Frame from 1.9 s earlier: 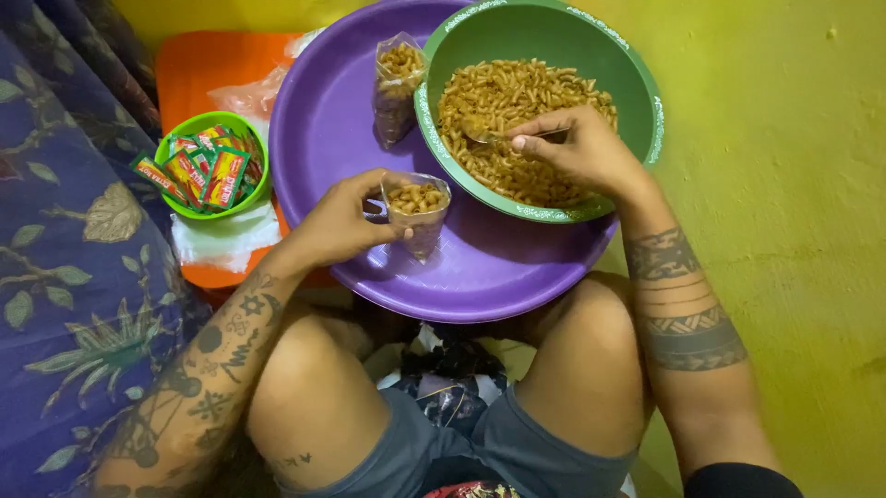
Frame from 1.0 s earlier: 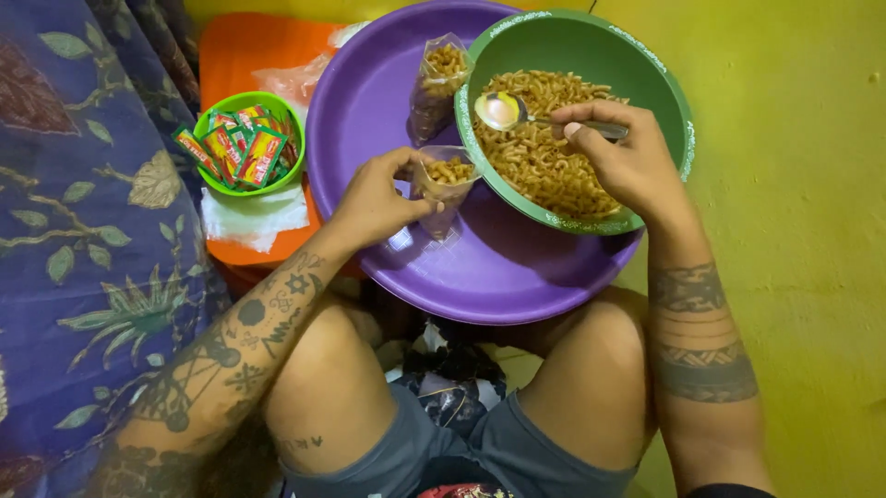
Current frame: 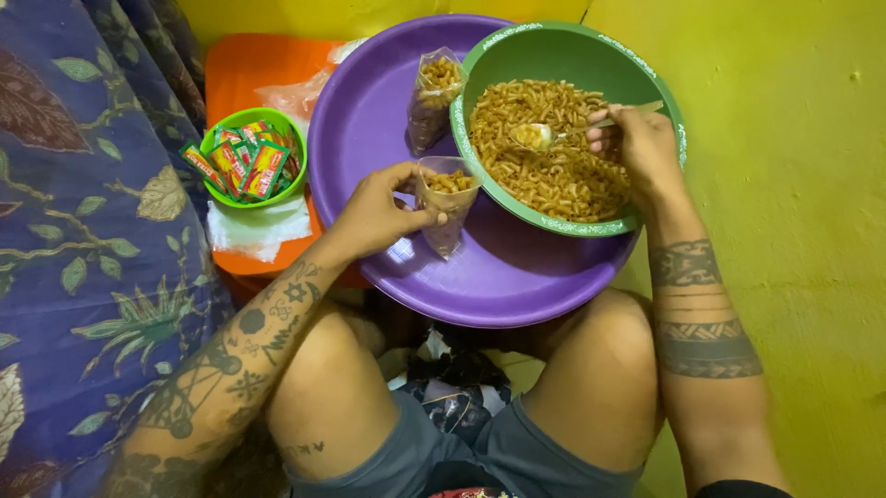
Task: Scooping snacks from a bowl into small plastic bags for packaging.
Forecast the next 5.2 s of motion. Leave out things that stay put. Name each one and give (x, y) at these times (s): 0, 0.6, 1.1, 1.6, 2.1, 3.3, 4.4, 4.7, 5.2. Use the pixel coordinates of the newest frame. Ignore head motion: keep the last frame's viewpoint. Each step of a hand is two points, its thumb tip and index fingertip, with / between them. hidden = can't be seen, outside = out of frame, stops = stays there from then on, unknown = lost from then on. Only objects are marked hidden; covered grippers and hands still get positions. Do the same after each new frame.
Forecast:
metal spoon: (581, 127) (529, 143) (507, 146) (482, 204) (474, 197) (471, 195) (473, 186) (478, 182) (492, 179)
left hand: (434, 217)/(436, 177) (442, 224)/(446, 186) (443, 218)/(442, 188) (437, 218)/(435, 177) (462, 228)/(452, 172) (473, 202)/(458, 174) (475, 224)/(468, 182) (474, 223)/(464, 178) (474, 236)/(475, 188)
right hand: (613, 108)/(597, 119) (561, 116)/(536, 124) (531, 139)/(509, 141) (473, 212)/(457, 211) (462, 209)/(454, 202) (463, 194)/(455, 187) (459, 185)/(455, 179) (474, 185)/(461, 179) (478, 187)/(466, 181)

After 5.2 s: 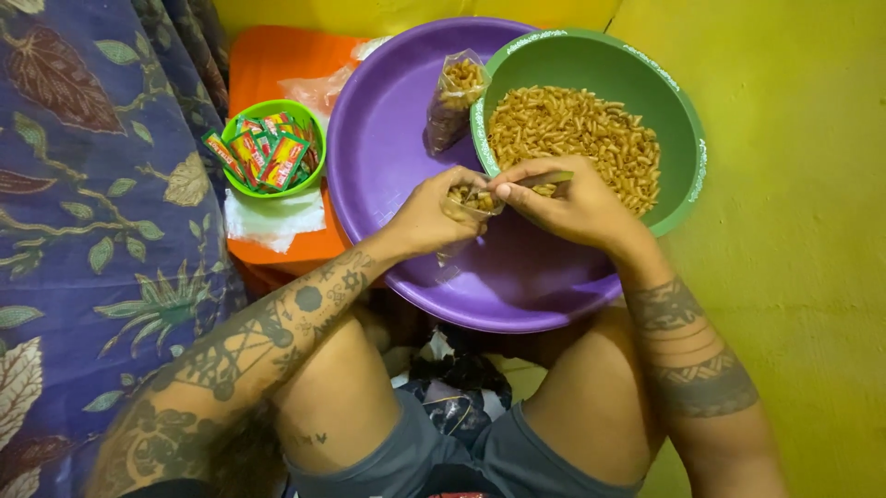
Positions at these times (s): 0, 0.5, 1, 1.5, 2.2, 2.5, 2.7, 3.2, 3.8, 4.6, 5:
metal spoon: (515, 184) (497, 195) (527, 191) (499, 189) (518, 195) (515, 193) (511, 196) (514, 193) (516, 189) (514, 191) (531, 179)
left hand: (490, 239)/(494, 192) (491, 201)/(484, 181) (474, 223)/(477, 182) (482, 246)/(488, 199) (481, 233)/(480, 190) (492, 238)/(488, 191) (482, 237)/(481, 190) stops
right hand: (500, 191)/(488, 185) (482, 198)/(473, 190) (495, 197)/(484, 193) (487, 187)/(473, 188) (489, 198)/(479, 199) (488, 196)/(476, 192) (484, 198)/(474, 194) (485, 191)/(476, 188) (494, 189)/(486, 186) (488, 197)/(479, 193) (505, 178)/(496, 175)

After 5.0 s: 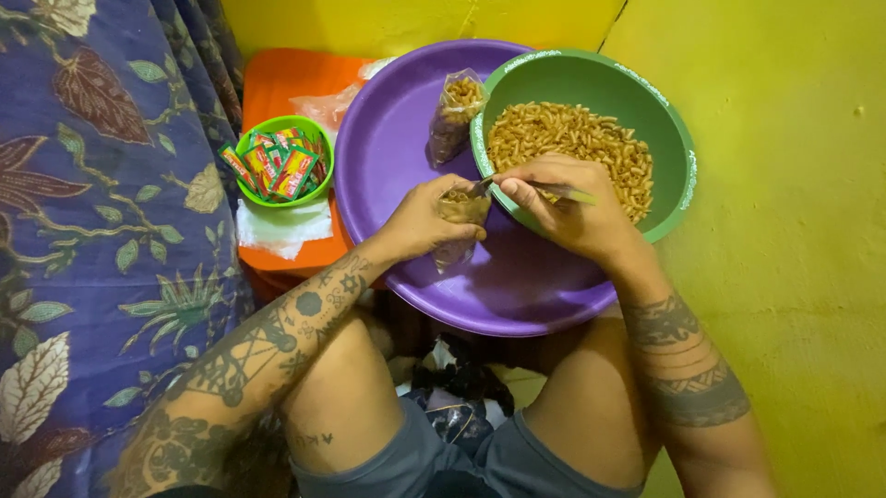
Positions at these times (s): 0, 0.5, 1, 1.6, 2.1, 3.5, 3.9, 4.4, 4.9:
metal spoon: (529, 187) (510, 199) (539, 156) (523, 198) (525, 190) (624, 152) (599, 162) (598, 160) (534, 176)
small clear plastic bag of snacks: (460, 223) (457, 222) (460, 222) (466, 222) (468, 224) (454, 209) (450, 201) (465, 218) (470, 228)
left hand: (482, 238)/(478, 195) (485, 246)/(486, 200) (487, 234)/(479, 192) (492, 239)/(487, 189) (491, 248)/(485, 206) (465, 244)/(463, 194) (465, 232)/(458, 183) (477, 246)/(470, 198) (493, 256)/(483, 206)
right hand: (504, 185)/(495, 183) (487, 205)/(479, 203) (534, 160)/(513, 150) (491, 198)/(480, 185) (497, 190)/(489, 178) (633, 133)/(614, 140) (602, 146)/(583, 166) (600, 141)/(575, 159) (534, 165)/(510, 172)

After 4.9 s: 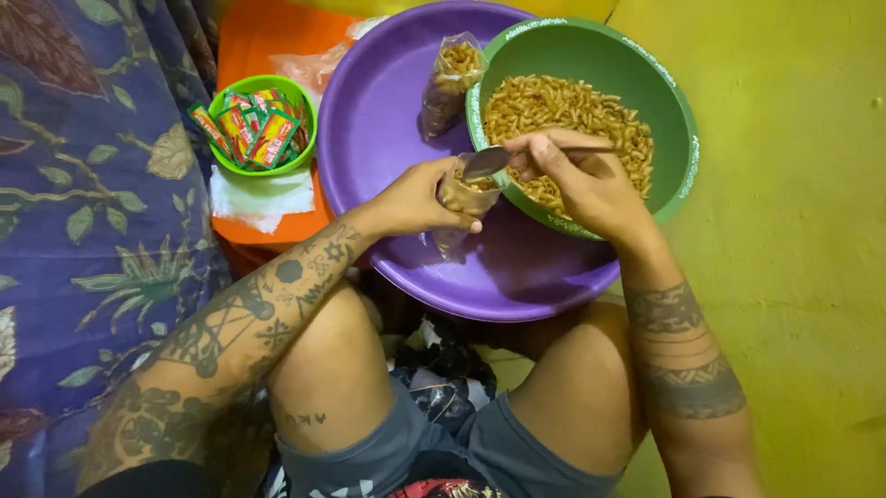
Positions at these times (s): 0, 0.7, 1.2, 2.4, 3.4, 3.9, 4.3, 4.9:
metal spoon: (533, 152) (531, 165) (509, 190) (509, 160) (602, 130) (584, 131) stops
small clear plastic bag of snacks: (461, 205) (448, 194) (452, 196) (452, 190) (439, 134) (447, 124) (444, 130) (445, 133)
left hand: (484, 235)/(476, 183) (466, 222)/(465, 174) (469, 228)/(472, 179) (465, 218)/(469, 171) (456, 160)/(440, 102) (459, 163)/(430, 96) (454, 161)/(435, 115) (458, 165)/(435, 120)
right hand: (534, 139)/(507, 147) (509, 163)/(489, 159) (484, 191)/(468, 187) (501, 158)/(480, 153) (604, 115)/(588, 124) (576, 120)/(566, 151) (581, 119)/(566, 140) (578, 130)/(561, 144)

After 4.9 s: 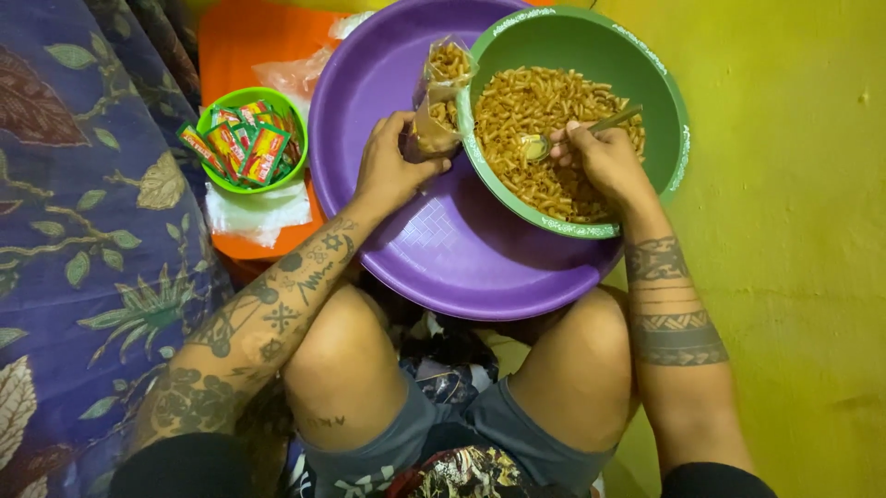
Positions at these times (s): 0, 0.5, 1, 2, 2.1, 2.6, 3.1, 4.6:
metal spoon: (577, 131) (583, 128) (584, 122) (565, 79) (548, 75) (569, 93) (569, 114) (512, 112)
left hand: (449, 168)/(423, 123) (449, 181)/(419, 125) (436, 177)/(421, 127) (431, 37)/(461, 73) (442, 20)/(478, 64) (426, 54)/(467, 72) (416, 59)/(449, 70) (436, 120)/(429, 85)
right hand: (569, 125)/(552, 139) (578, 120)/(561, 136) (584, 111)/(566, 127) (563, 63)/(539, 87) (542, 59)/(519, 88) (566, 76)/(543, 86) (556, 107)/(544, 133) (497, 106)/(479, 98)

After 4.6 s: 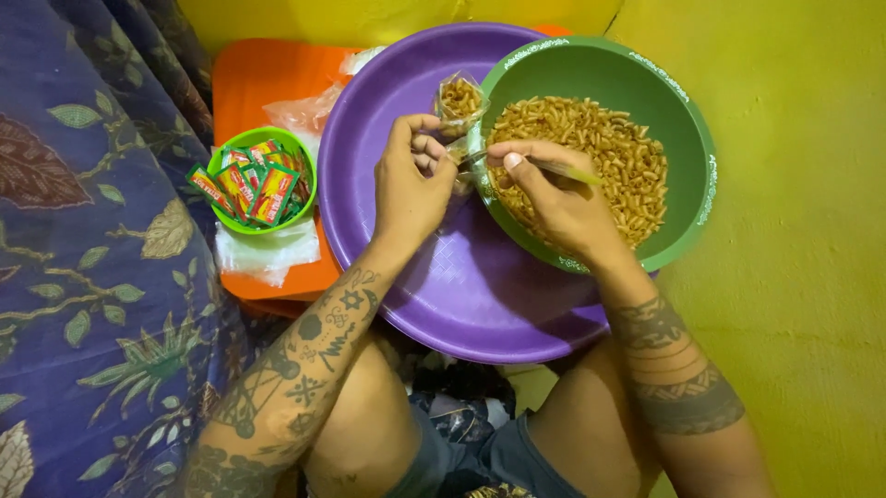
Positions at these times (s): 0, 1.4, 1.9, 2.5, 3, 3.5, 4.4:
metal spoon: (523, 160) (579, 149) (589, 134) (518, 157) (502, 171) (491, 168) (581, 136)
left hand: (444, 164)/(438, 129) (521, 151)/(528, 141) (487, 139)/(511, 106) (459, 173)/(459, 142) (453, 171)/(460, 143) (450, 169)/(459, 143) (452, 210)/(457, 164)
right hand: (508, 155)/(489, 146) (576, 134)/(557, 155) (596, 107)/(560, 133) (505, 144)/(489, 160) (484, 170)/(475, 166) (489, 174)/(477, 170) (580, 122)/(563, 132)

